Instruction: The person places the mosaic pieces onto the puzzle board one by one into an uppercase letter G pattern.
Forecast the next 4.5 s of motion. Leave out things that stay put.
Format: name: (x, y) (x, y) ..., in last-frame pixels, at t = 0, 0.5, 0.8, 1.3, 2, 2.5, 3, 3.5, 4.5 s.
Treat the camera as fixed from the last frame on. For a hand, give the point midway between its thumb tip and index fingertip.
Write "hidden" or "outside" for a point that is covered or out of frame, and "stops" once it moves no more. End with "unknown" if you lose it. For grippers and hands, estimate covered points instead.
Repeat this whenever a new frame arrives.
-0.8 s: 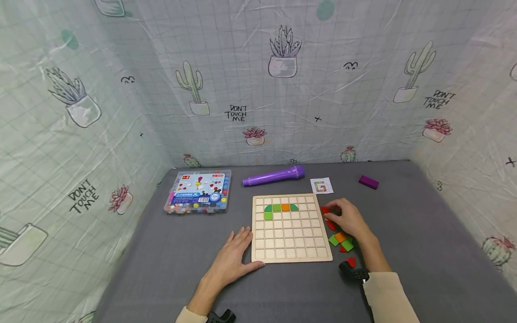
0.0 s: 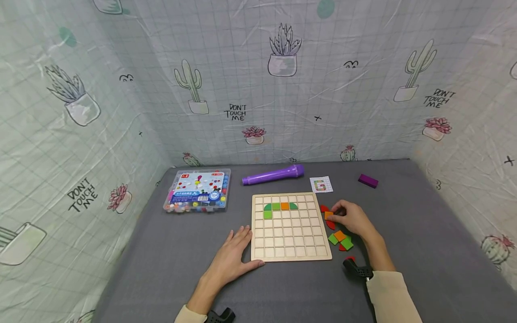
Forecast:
orange square tile: (328, 215) (326, 212) (317, 207) (292, 209) (270, 221) stops
right hand: (329, 217) (328, 210) (318, 206) (293, 208) (270, 220) (266, 222) (266, 223) (286, 212) (334, 226)

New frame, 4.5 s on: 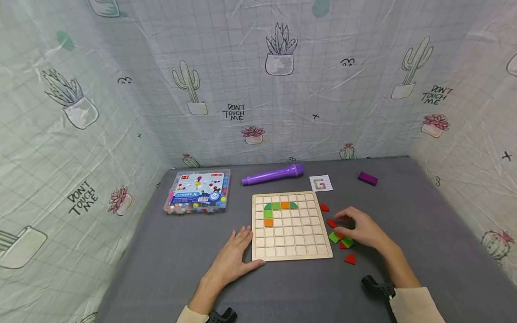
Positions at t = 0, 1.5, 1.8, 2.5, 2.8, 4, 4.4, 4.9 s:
light green square tile: (347, 242) (354, 226) (342, 220) (305, 217) (288, 220) (268, 232) stops
right hand: (334, 225) (350, 229) (339, 223) (303, 218) (287, 221) (267, 231) stops

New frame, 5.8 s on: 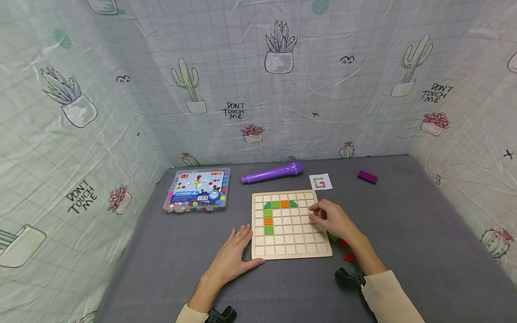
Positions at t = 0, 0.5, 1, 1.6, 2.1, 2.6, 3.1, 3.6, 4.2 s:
red quarter-circle tile: (331, 220) (331, 220) (331, 220) (322, 213) (306, 216) (288, 221) (273, 231) (269, 237) (268, 239)
right hand: (308, 215) (326, 219) (329, 222) (321, 216) (304, 218) (287, 223) (271, 232) (267, 237) (267, 239)

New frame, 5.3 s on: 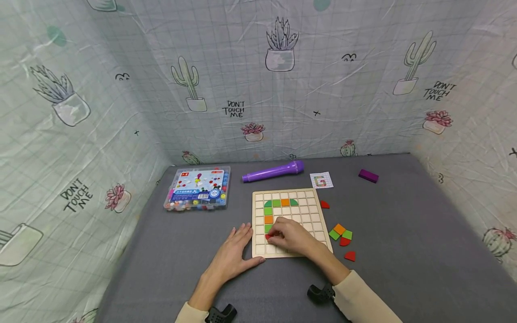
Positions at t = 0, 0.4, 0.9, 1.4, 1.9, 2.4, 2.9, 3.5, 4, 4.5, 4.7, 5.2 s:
light green square tile: (334, 235) (334, 235) (334, 235) (334, 235) (334, 235) (333, 232) (339, 223) (327, 215) (301, 219) (285, 229) (281, 233) (279, 237)
right hand: (266, 240) (267, 239) (282, 231) (308, 227) (327, 226) (331, 233) (334, 226) (322, 218) (300, 218) (285, 229) (281, 232) (278, 236)

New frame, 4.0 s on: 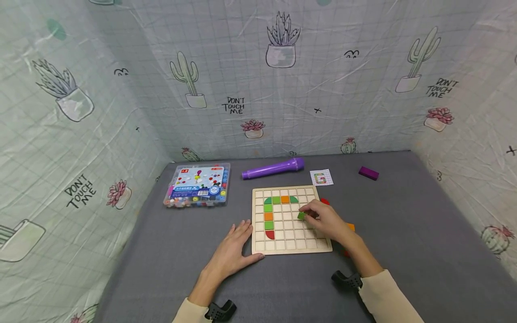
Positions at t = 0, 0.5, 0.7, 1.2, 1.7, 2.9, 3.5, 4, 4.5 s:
light green square tile: (301, 216) (285, 226) (281, 230) (279, 235) stops
right hand: (300, 216) (285, 226) (281, 229) (278, 234) (278, 234) (318, 220) (346, 223) (349, 228) (351, 230)

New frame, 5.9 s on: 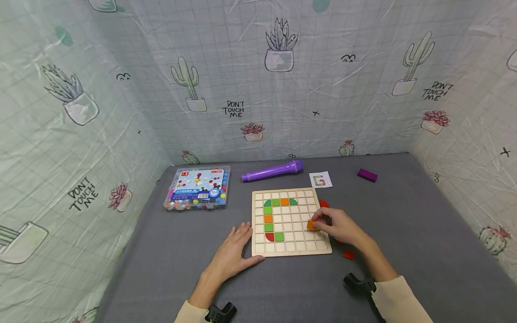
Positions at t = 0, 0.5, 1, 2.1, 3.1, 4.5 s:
orange square tile: (311, 225) (292, 232) (288, 236) stops
right hand: (311, 225) (292, 231) (288, 234) (303, 222) (320, 204) (317, 211)

